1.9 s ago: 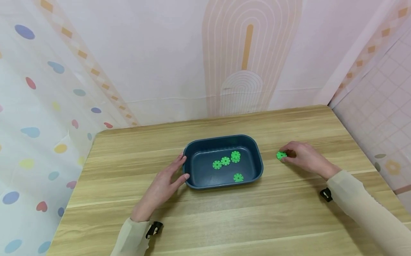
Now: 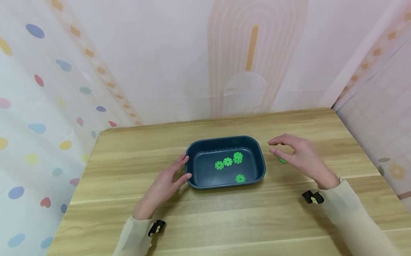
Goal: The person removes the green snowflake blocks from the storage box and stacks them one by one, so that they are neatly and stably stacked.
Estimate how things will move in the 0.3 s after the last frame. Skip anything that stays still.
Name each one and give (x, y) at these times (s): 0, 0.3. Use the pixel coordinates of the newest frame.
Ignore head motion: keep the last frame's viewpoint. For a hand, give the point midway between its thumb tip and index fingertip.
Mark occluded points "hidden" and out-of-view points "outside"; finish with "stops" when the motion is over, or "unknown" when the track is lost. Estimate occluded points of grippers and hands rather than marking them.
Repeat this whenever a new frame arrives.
right hand: (260, 147) (251, 151)

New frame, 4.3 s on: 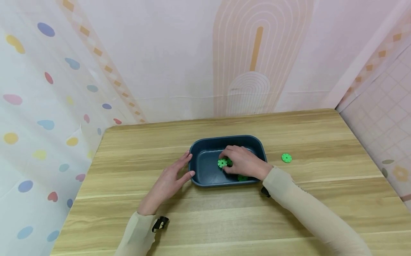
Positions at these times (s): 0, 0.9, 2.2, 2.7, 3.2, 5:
green snowflake block: (222, 164) (225, 159) (236, 154) (245, 151) (254, 151) (287, 152)
right hand: (212, 163) (215, 160) (226, 156) (235, 152) (243, 151) (276, 152)

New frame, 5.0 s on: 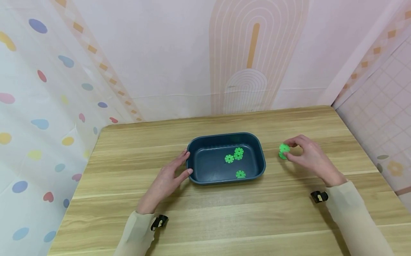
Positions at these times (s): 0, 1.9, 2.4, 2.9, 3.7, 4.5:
right hand: (273, 149) (273, 154) (273, 154) (273, 155) (273, 150) (252, 150)

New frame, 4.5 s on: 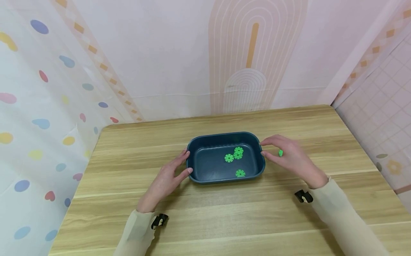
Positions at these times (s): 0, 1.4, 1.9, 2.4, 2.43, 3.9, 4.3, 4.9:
right hand: (251, 149) (220, 156) (218, 157) (218, 158) (218, 158) (216, 158) (217, 156) (220, 155)

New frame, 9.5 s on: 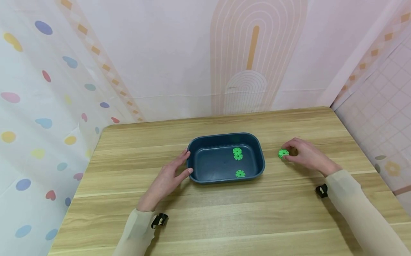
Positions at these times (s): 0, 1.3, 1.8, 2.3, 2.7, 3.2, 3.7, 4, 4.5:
right hand: (272, 154) (272, 154) (271, 154) (270, 148) (266, 143) (249, 146) (233, 151) (227, 152) (221, 154)

